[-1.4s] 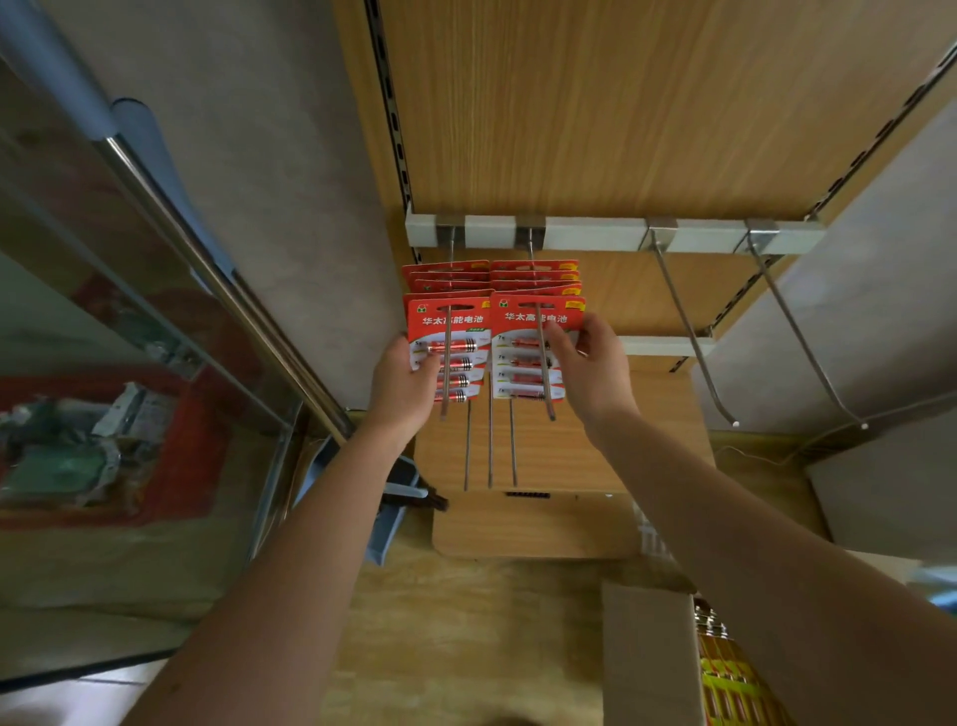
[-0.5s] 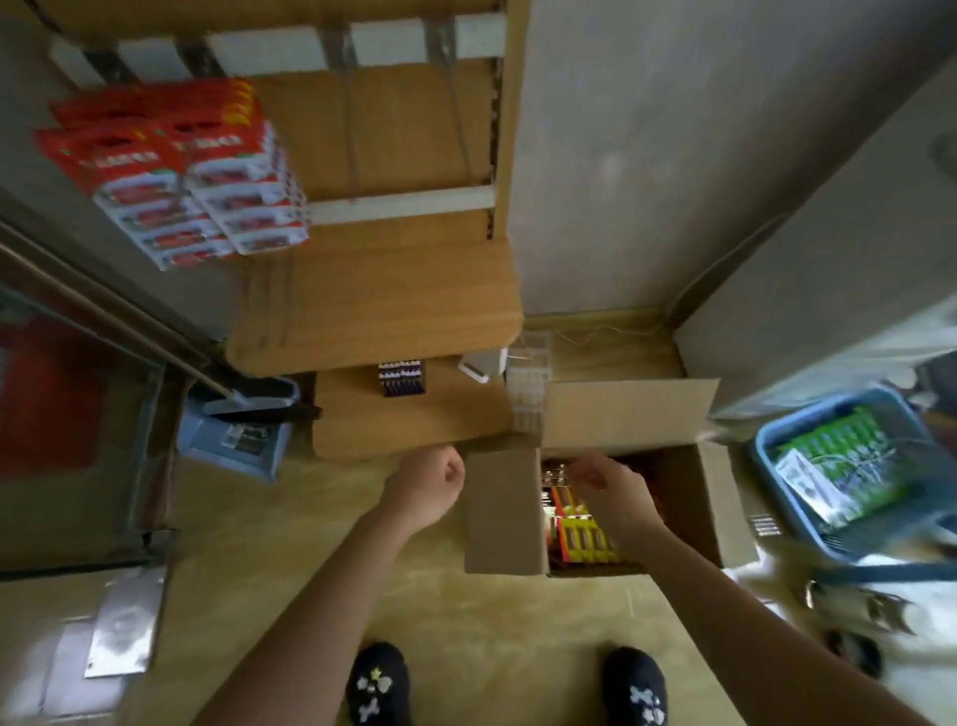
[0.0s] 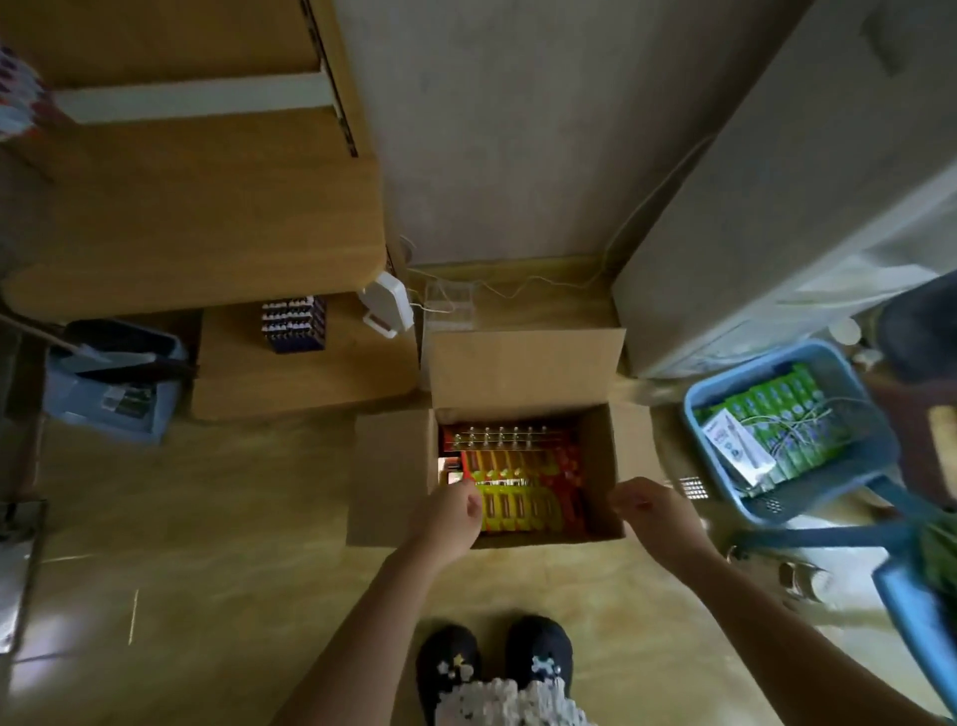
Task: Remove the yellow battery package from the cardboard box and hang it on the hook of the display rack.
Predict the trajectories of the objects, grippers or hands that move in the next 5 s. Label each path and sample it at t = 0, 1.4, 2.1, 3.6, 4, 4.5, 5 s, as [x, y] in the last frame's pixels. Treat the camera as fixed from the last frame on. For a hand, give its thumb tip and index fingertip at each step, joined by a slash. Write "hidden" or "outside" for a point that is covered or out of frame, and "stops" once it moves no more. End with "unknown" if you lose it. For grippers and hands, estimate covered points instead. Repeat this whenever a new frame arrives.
yellow battery pack: [505, 464] [502, 449] [500, 422] outside [13, 253] [67, 236] [100, 135]
yellow battery pack: hidden [541, 468] [563, 435] [251, 280] [263, 231] [288, 232] [273, 133]
left hand: [480, 498]/[485, 501] [508, 459]/[500, 426] [497, 434]/[501, 428] outside outside outside/[0, 181] [35, 109]/[39, 97]
right hand: [626, 507]/[606, 503] [566, 507]/[565, 480] [566, 429]/[572, 414] outside/[43, 44] [59, 1]/[105, 12] [132, 35]/[155, 34] outside

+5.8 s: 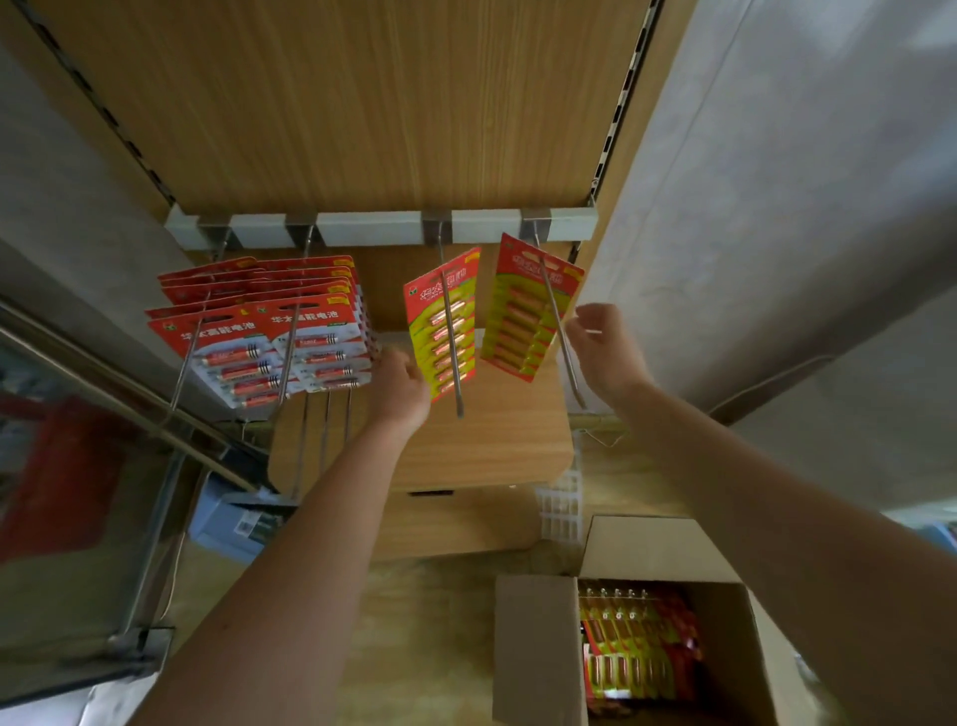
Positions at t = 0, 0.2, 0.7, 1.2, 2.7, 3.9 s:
yellow battery pack: hidden hidden hidden [704, 667] [628, 615] [663, 657]
yellow battery pack: hidden hidden hidden hidden [620, 637] [699, 621]
left hand: [413, 363]/[411, 361] [432, 424]/[427, 410] [614, 613]/[612, 605] [680, 686]/[682, 688] [637, 630]/[613, 588] [650, 658]/[655, 649]
right hand: [569, 313]/[576, 305] [595, 414]/[594, 401] [733, 640]/[715, 625] [793, 705]/[774, 692] [681, 611]/[671, 613] [739, 638]/[730, 636]

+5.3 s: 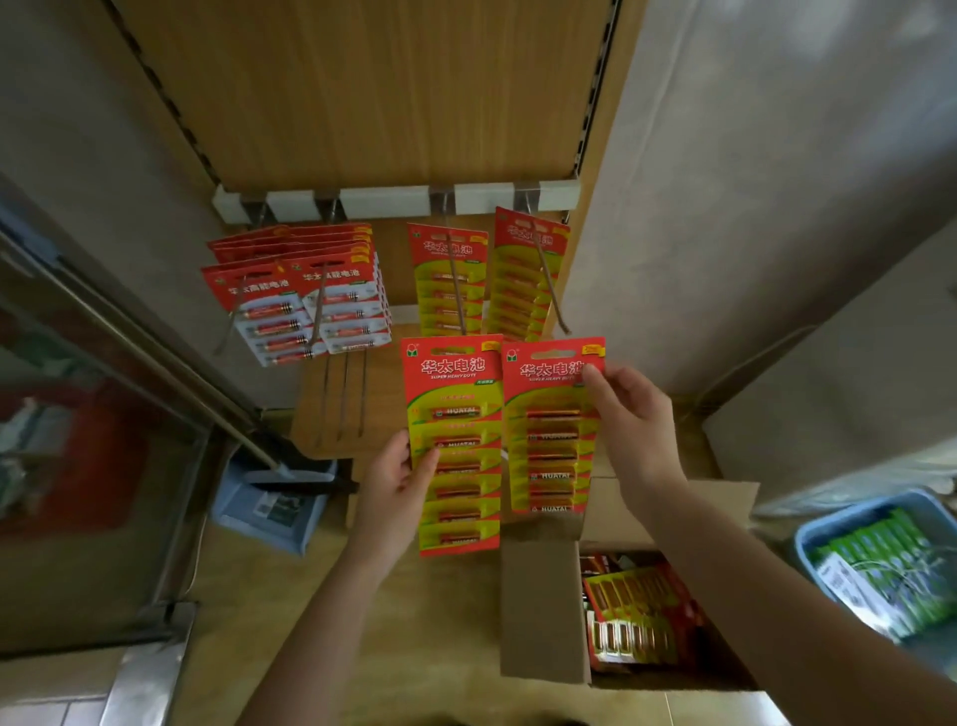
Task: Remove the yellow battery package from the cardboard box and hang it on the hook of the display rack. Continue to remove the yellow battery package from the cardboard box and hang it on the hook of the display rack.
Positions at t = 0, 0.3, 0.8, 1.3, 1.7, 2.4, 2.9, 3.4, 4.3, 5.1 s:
yellow battery pack: [455, 445] [456, 430] [459, 404] [447, 332] [447, 312] [443, 299] stops
yellow battery pack: [550, 428] [552, 411] [548, 384] [533, 314] [524, 300] [515, 293] stops
yellow battery pack: [636, 639] [636, 639] [636, 639] [636, 639] [636, 639] [636, 639] [636, 639] [636, 639] [645, 643] [703, 613]
left hand: [440, 446]/[446, 428] [441, 431]/[448, 416] [447, 399]/[455, 389] [434, 320]/[438, 316] [432, 308]/[435, 313] [532, 473]/[538, 472] [667, 617]/[670, 623] [642, 607]/[644, 607] [642, 598]/[629, 587] [626, 587]/[634, 581]
right hand: [589, 362]/[575, 371] [591, 340]/[579, 348] [586, 314]/[574, 320] [564, 254]/[555, 261] [558, 247]/[552, 252] [648, 492]/[634, 475] [825, 624]/[800, 619] [724, 623]/[702, 627] [685, 631]/[685, 628] [697, 581]/[692, 561]

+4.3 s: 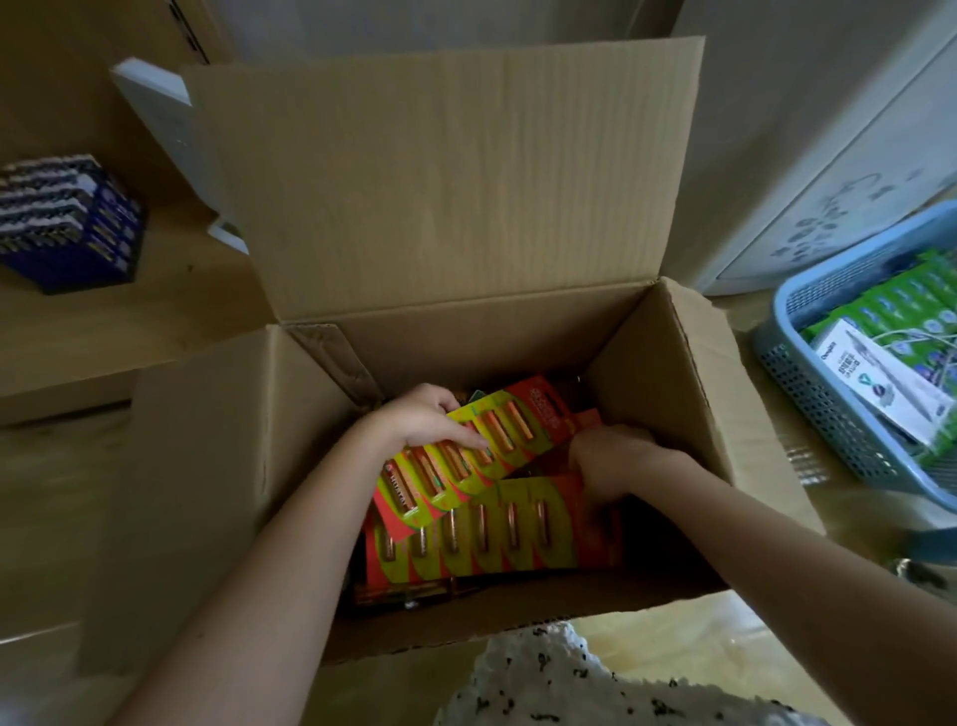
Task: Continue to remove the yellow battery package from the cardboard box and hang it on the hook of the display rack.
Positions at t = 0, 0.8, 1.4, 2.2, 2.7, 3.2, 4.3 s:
yellow battery pack: [467, 454] [446, 415] [235, 187] hidden hidden hidden hidden
yellow battery pack: [490, 530] [584, 434] [569, 57] hidden hidden hidden hidden
left hand: [490, 446]/[468, 432] [432, 423]/[443, 405] [193, 247]/[189, 152] unknown
right hand: [577, 493]/[580, 488] [581, 377]/[571, 341] unknown

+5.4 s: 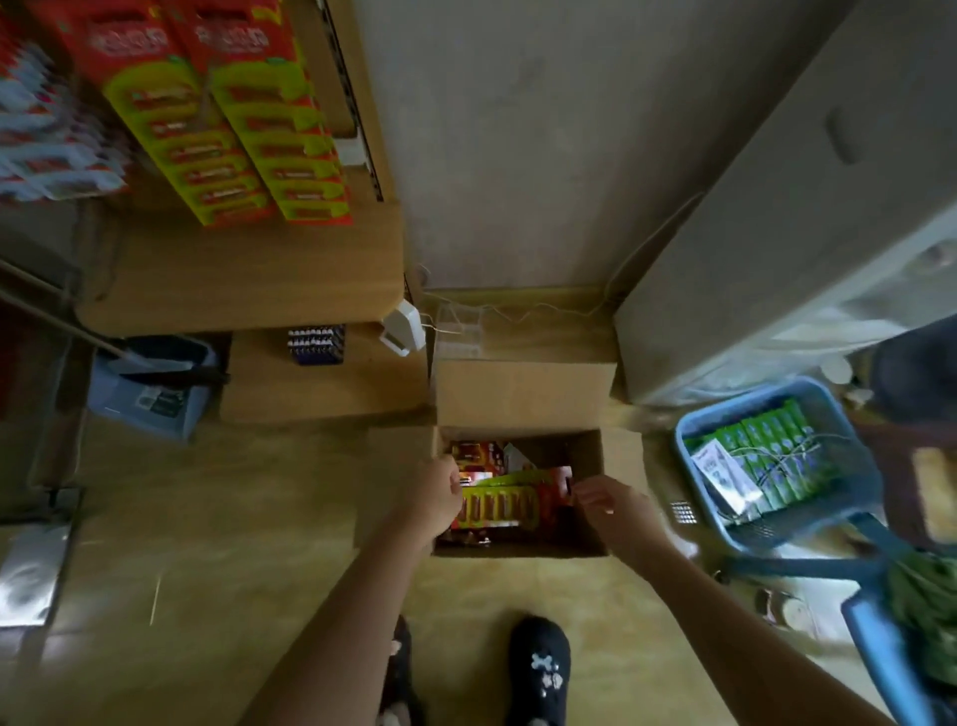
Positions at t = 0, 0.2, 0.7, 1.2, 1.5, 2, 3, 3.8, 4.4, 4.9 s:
yellow battery pack: [501, 507] [501, 507] [501, 507] [499, 507] [501, 495] [494, 443] [327, 371] [168, 289] [206, 285] [217, 267]
yellow battery pack: [523, 479] [523, 479] [523, 479] [533, 479] [541, 468] [550, 454] [447, 333] [237, 264] [278, 261] [300, 260]
left hand: [454, 478]/[461, 481] [474, 493]/[478, 497] [503, 475]/[508, 469] [508, 497]/[509, 490] [504, 485]/[503, 483] [479, 445]/[480, 447] [276, 395]/[299, 388] [54, 284]/[87, 293] [99, 271]/[124, 285] [114, 249]/[136, 258]
right hand: [590, 492]/[574, 489] [607, 516]/[589, 506] [550, 475]/[539, 467] [555, 472]/[552, 468] [561, 462]/[558, 454] [554, 439]/[553, 427] [422, 245]/[423, 252] [139, 96]/[122, 98] [192, 107]/[177, 115] [225, 112]/[205, 121]

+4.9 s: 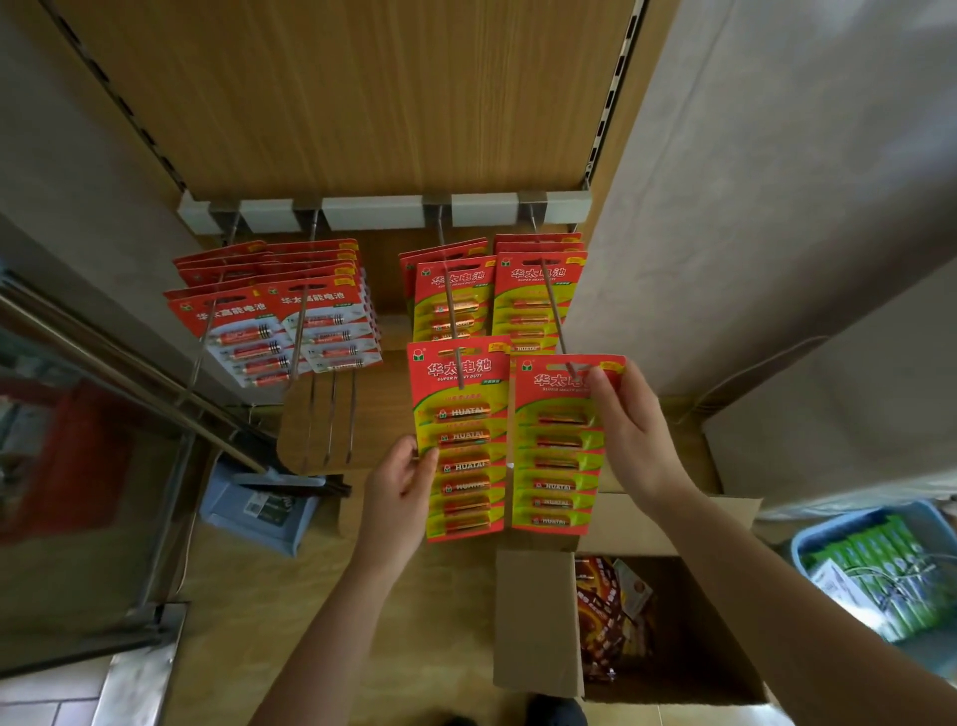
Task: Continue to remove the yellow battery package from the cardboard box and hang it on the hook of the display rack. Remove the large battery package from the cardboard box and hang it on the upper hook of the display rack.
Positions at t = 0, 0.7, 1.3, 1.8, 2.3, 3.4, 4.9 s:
yellow battery pack: [461, 437] [452, 339] [419, 320] stops
yellow battery pack: [559, 443] [533, 338] [500, 321] stops
dark red large battery pack: hidden hidden [598, 586] [598, 586] [598, 586] [609, 602] [719, 645]
dark red large battery pack: hidden hidden hidden hidden hidden [641, 581] [917, 614]
left hand: [434, 449]/[445, 453] [426, 345]/[433, 349] [501, 471]/[502, 472] [668, 636]/[666, 638] [627, 604]/[629, 604] [589, 606]/[584, 581] [667, 605]/[678, 622]
right hand: [591, 366]/[576, 373] [564, 268]/[552, 270] [650, 487]/[639, 473] [796, 660]/[771, 659] [684, 613]/[670, 613] [654, 578]/[654, 576] outside

